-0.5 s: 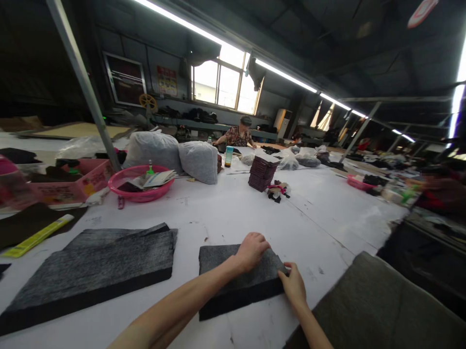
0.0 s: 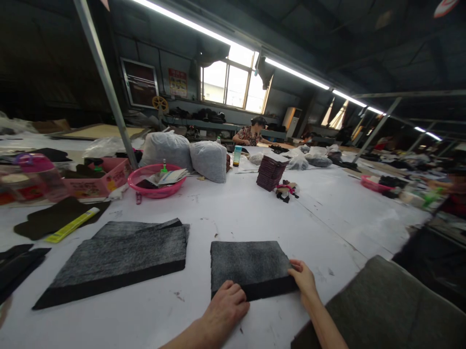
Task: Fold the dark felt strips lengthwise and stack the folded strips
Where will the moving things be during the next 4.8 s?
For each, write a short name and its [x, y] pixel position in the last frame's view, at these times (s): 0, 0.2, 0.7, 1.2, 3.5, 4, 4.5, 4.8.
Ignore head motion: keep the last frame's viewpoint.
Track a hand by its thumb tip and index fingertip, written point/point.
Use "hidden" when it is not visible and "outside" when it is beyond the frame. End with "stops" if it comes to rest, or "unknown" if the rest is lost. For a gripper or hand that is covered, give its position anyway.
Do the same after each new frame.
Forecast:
left hand: [249, 313]/[244, 312] [250, 311]/[246, 310] [248, 312]/[244, 311] outside unknown
right hand: [289, 270]/[289, 262] [291, 269]/[288, 260] [302, 258]/[303, 259] [217, 293]/[216, 290] unknown

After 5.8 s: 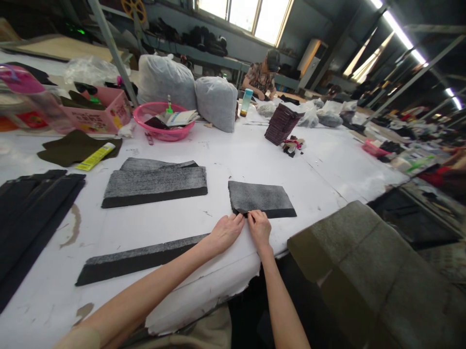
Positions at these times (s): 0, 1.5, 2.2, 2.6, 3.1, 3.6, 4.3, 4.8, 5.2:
narrow dark felt strip: [266, 212] [341, 201] [153, 325] [138, 291] [170, 260] [165, 250] [151, 254] stops
left hand: [238, 225]/[241, 223] [246, 256]/[248, 236] outside/[175, 330] [98, 311]/[108, 309] [123, 266]/[123, 274] [130, 254]/[132, 262] [90, 264]/[78, 283] [87, 265]/[77, 279] [86, 267]/[80, 280]
right hand: [250, 214]/[246, 214] [323, 209]/[321, 195] [170, 311]/[163, 298] [195, 263]/[193, 269] [215, 251]/[222, 252] [211, 244]/[218, 246] [207, 239]/[216, 250] stops

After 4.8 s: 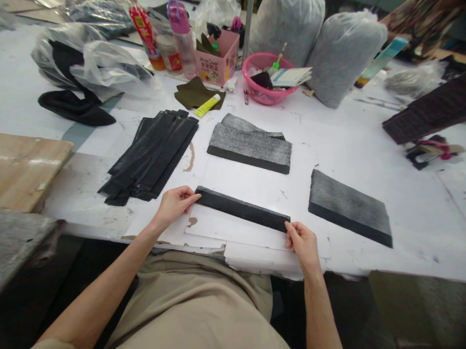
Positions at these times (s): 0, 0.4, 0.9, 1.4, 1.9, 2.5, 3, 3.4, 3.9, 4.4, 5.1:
left hand: [201, 195]/[194, 201] [201, 196]/[195, 202] [201, 195]/[195, 200] [201, 196]/[195, 201] [201, 197]/[196, 201] [202, 198]/[196, 200] [202, 198]/[196, 200] [203, 198]/[196, 200] [203, 197]/[197, 200] [202, 196]/[197, 200] [204, 200]/[210, 198]
right hand: [287, 222]/[288, 235] [287, 223]/[288, 235] [286, 224]/[288, 235] [286, 223]/[288, 235] [285, 223]/[287, 235] [285, 223]/[286, 234] [285, 222]/[286, 233] [285, 223]/[285, 232] [284, 222]/[286, 232] [283, 222]/[286, 231] [289, 226]/[291, 225]

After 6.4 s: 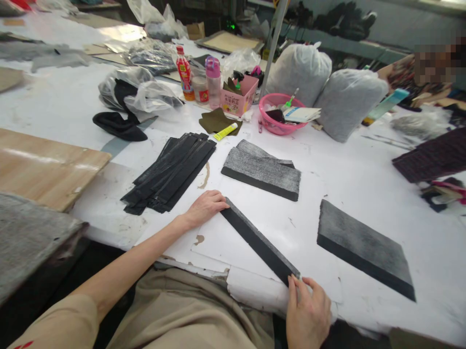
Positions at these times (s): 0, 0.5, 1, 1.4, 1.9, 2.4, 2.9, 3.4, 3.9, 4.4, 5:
wide dark felt strip with gray glued edge: [260, 238] [260, 236] [262, 236] [262, 237] [262, 236] [259, 238] [256, 233] [256, 234] [243, 226] [257, 230] [241, 223]
narrow dark felt strip: [257, 241] [260, 241] [265, 242] [266, 243] [266, 243] [263, 246] [258, 238] [258, 240] [240, 226] [238, 218] [241, 223]
left hand: [225, 208]/[228, 208] [225, 205]/[224, 206] [223, 203]/[230, 198] [224, 205]/[227, 201] [224, 204]/[227, 203] [223, 202]/[229, 202] [224, 192]/[230, 192] [227, 196]/[230, 194] [227, 197]/[233, 196] [230, 197]/[232, 195] [232, 200]/[236, 199]
right hand: [291, 281]/[294, 278] [233, 210]/[236, 208] [233, 207]/[235, 206] [233, 207]/[233, 203] [232, 210]/[230, 205] [231, 210]/[229, 203] [231, 199]/[231, 194] [230, 198]/[231, 197] [236, 203]/[236, 202] [235, 199]/[235, 199] [239, 203]/[239, 204]

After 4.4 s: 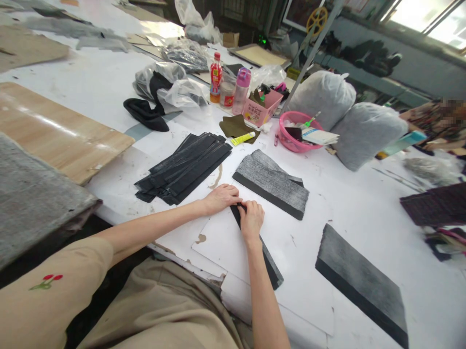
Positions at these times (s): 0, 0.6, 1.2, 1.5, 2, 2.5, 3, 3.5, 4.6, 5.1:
wide dark felt strip with gray glued edge: [260, 242] [245, 231] [242, 225] [243, 226] [243, 228] [241, 222] [242, 225] [242, 224] [244, 233] [242, 228]
left hand: [237, 203]/[240, 202] [239, 207]/[242, 206] [240, 206]/[243, 205] [239, 207]/[242, 206] [241, 212]/[246, 211] [240, 210]/[246, 210] [242, 214]/[247, 215] [242, 216]/[248, 218] [245, 227]/[253, 228] [246, 227]/[250, 227]
right hand: [242, 206]/[242, 207] [245, 211]/[245, 212] [244, 208]/[244, 208] [246, 212]/[246, 212] [247, 216]/[247, 216] [247, 214]/[247, 214] [249, 219]/[248, 219] [251, 224]/[249, 223] [254, 234]/[253, 234] [253, 232]/[252, 232]

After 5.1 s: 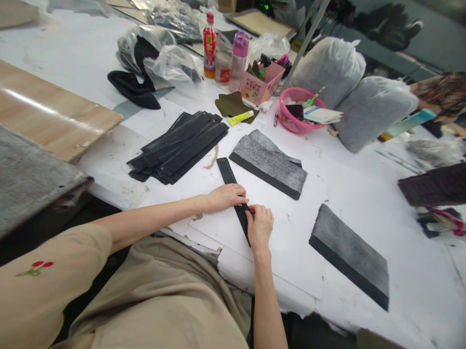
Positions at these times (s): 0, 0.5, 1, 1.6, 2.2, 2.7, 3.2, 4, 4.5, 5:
wide dark felt strip with gray glued edge: [239, 207] [236, 199] [236, 196] [237, 199] stops
narrow dark felt strip: [237, 207] [234, 199] [234, 194] [235, 199] stops
left hand: [243, 205]/[246, 205] [245, 210]/[247, 210] [246, 216]/[250, 215] [248, 223]/[252, 222] [250, 229]/[253, 227] [251, 233]/[254, 233] [252, 236]/[256, 236] [252, 239]/[256, 241] stops
right hand: [250, 210]/[248, 210] [252, 215]/[250, 215] [254, 221]/[252, 221] [256, 226]/[254, 227] [257, 232]/[255, 232] [258, 238]/[257, 238] [259, 240]/[258, 241] [258, 241]/[257, 242] stops

